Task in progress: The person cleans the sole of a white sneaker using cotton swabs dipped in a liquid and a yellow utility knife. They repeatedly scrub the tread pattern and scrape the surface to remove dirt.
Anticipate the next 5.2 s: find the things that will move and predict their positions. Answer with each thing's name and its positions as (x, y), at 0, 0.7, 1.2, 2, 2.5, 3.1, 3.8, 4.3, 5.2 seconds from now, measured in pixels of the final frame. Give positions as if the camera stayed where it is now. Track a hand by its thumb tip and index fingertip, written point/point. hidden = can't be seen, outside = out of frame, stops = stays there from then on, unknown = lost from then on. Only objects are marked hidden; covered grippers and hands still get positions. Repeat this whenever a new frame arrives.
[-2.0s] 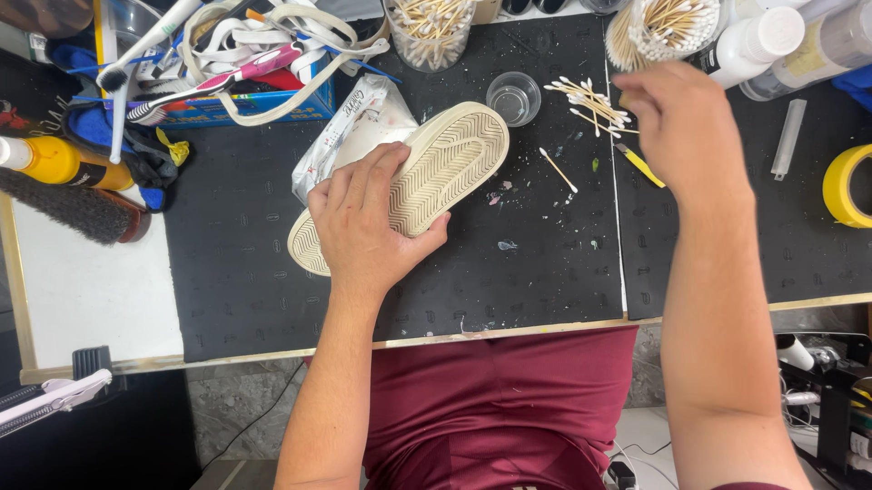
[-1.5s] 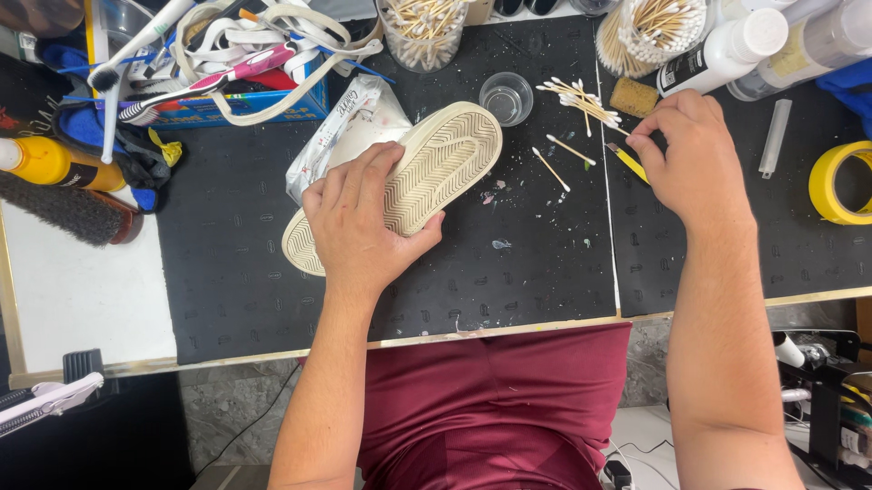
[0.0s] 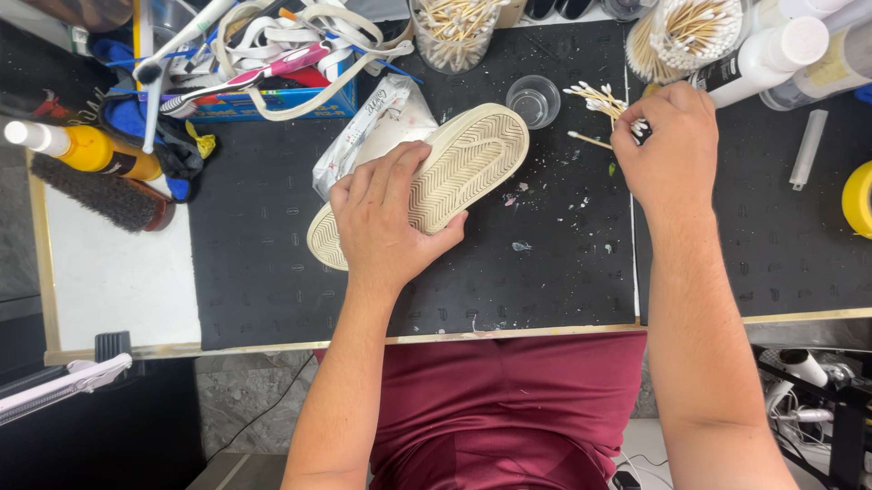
white sneaker with cream sole: (420, 177) (417, 179) (415, 179) (400, 180) stops
wooden cotton swab: (591, 140) (580, 116) (551, 99) (494, 198) (487, 200) (488, 195) (554, 157) (559, 112) (490, 203)
right hand: (626, 129)/(627, 130) (583, 124)/(593, 119) (555, 98)/(558, 95) (490, 194)/(486, 192) (474, 199)/(476, 194) (477, 198)/(479, 191) (545, 152)/(549, 147) (548, 115)/(552, 109) (476, 204)/(477, 194)

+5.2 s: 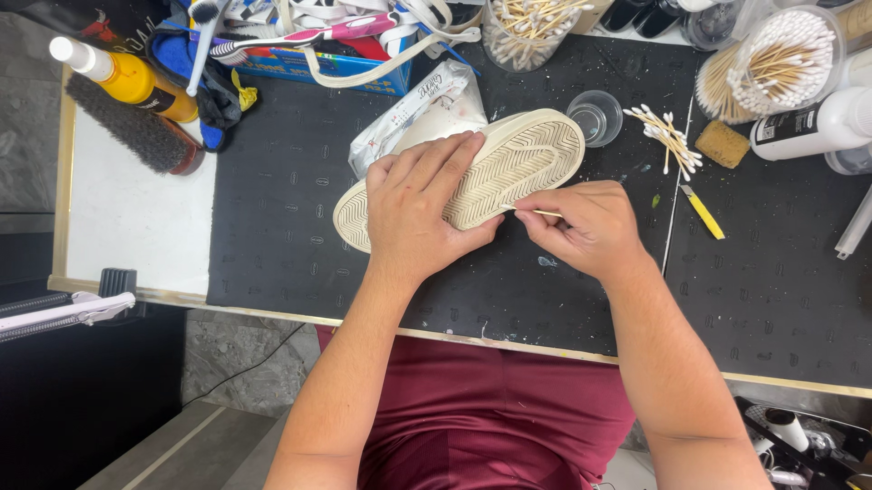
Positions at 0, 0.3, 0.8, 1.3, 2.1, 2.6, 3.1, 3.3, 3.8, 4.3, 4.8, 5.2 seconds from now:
wooden cotton swab: (535, 211) (530, 210) (534, 204) (538, 201) (541, 200) (542, 206) (618, 128) (617, 123) (625, 142) (545, 203) (540, 202) (540, 209)
right hand: (521, 209)/(525, 200) (516, 212)/(521, 201) (518, 206)/(523, 200) (521, 203)/(530, 200) (523, 202)/(532, 201) (522, 201)/(531, 200) (607, 125)/(612, 130) (601, 122)/(604, 123) (617, 131)/(613, 132) (527, 203)/(534, 192) (519, 207)/(534, 198) (517, 213)/(530, 204)

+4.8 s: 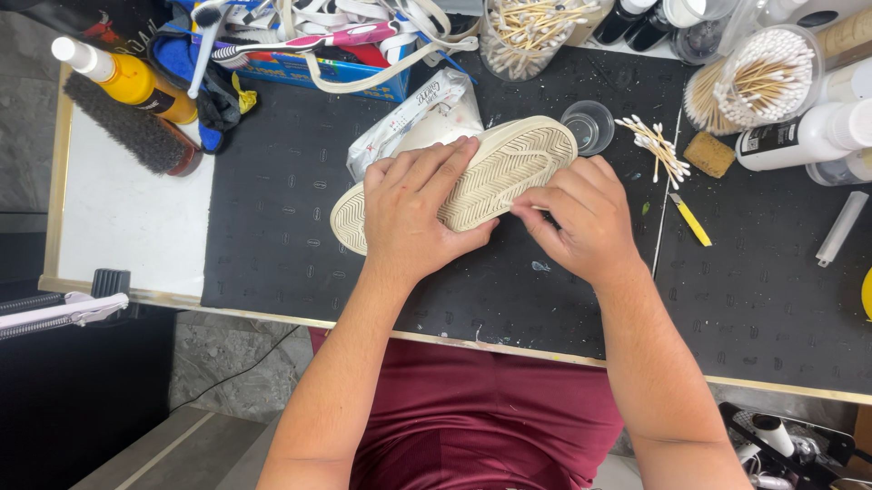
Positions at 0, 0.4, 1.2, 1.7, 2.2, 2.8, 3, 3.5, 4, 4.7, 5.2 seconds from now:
wooden cotton swab: (535, 207) (535, 214) (544, 200) (547, 198) (538, 206) (540, 205) (574, 187) (607, 134) (561, 202) (551, 201) (559, 203)
right hand: (515, 212)/(529, 203) (513, 218)/(525, 209) (522, 193)/(530, 193) (524, 192)/(535, 190) (518, 210)/(532, 203) (519, 203)/(531, 201) (555, 182)/(562, 180) (593, 135)/(603, 140) (543, 205)/(549, 195) (530, 199)/(537, 195) (535, 206)/(545, 199)

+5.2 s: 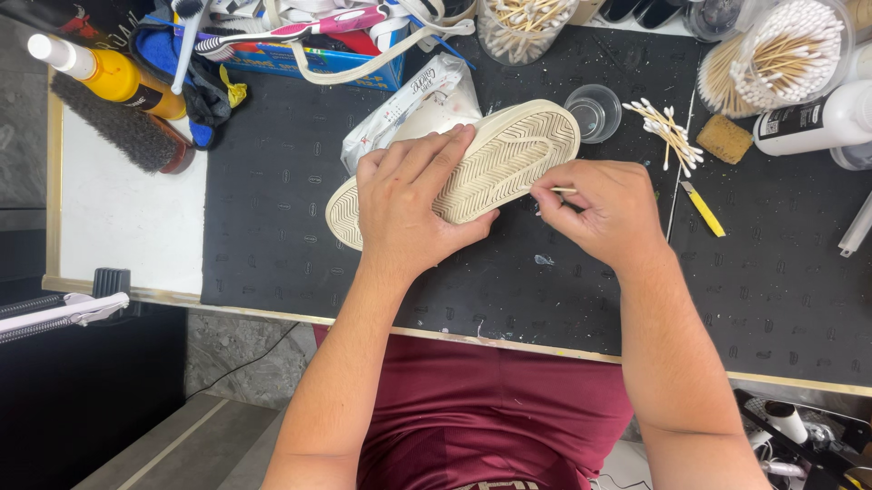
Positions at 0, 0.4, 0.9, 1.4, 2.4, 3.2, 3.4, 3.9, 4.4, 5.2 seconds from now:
wooden cotton swab: (560, 189) (569, 176) (554, 190) (557, 191) (617, 122) (633, 131) (584, 177) (552, 198) (554, 196) (559, 182)
right hand: (535, 193)/(545, 186) (545, 176)/(554, 170) (535, 195)/(542, 185) (535, 195)/(544, 190) (621, 122)/(624, 115) (648, 129)/(667, 124) (593, 180)/(618, 164) (533, 198)/(541, 185) (534, 203)/(540, 189) (538, 181)/(547, 175)

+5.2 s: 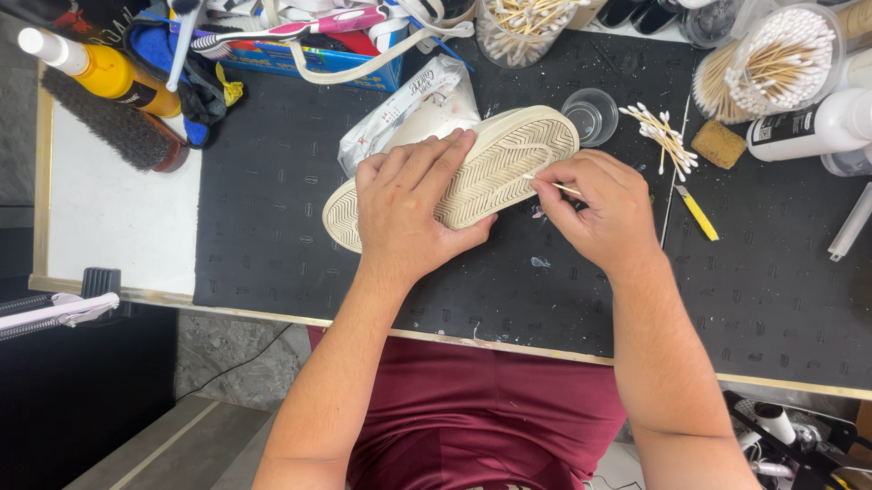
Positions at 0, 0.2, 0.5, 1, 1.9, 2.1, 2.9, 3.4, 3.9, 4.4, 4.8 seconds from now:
wooden cotton swab: (557, 185) (558, 194) (566, 193) (610, 124) (555, 195) (555, 189) (554, 186) (551, 192) (557, 193) (559, 184) (560, 184)
right hand: (536, 184)/(545, 178) (535, 197)/(546, 187) (548, 197)/(553, 188) (597, 125)/(602, 117) (536, 197)/(544, 189) (539, 189)/(543, 182) (538, 185)/(542, 178) (535, 196)/(540, 188) (539, 197)/(547, 191) (545, 181)/(549, 177) (543, 183)/(547, 178)

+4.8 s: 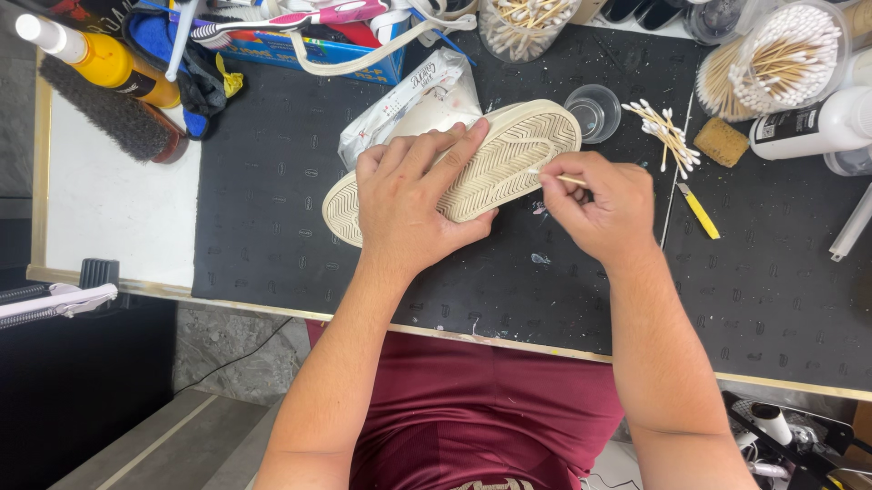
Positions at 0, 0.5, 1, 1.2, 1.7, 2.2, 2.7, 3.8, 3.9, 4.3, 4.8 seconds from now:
wooden cotton swab: (563, 177) (569, 178) (561, 177) (564, 182) (557, 189) (561, 181) (564, 187) (617, 123) (614, 124) (606, 173) (570, 172)
left hand: (488, 218)/(484, 122) (489, 217)/(484, 123) (489, 218)/(485, 124) (489, 216)/(486, 125) (489, 216)/(484, 123) (488, 217)/(486, 124) (496, 216)/(494, 124) (534, 198)/(529, 87) (535, 199)/(529, 91) (532, 198)/(521, 94) (534, 194)/(519, 92)
right hand: (546, 176)/(550, 171) (551, 178)/(555, 171) (546, 176)/(553, 171) (546, 181)/(553, 178) (541, 194)/(547, 186) (542, 183)/(554, 179) (549, 195)/(555, 189) (606, 126)/(610, 120) (604, 125)/(609, 119) (596, 171)/(597, 163) (556, 174)/(562, 167)

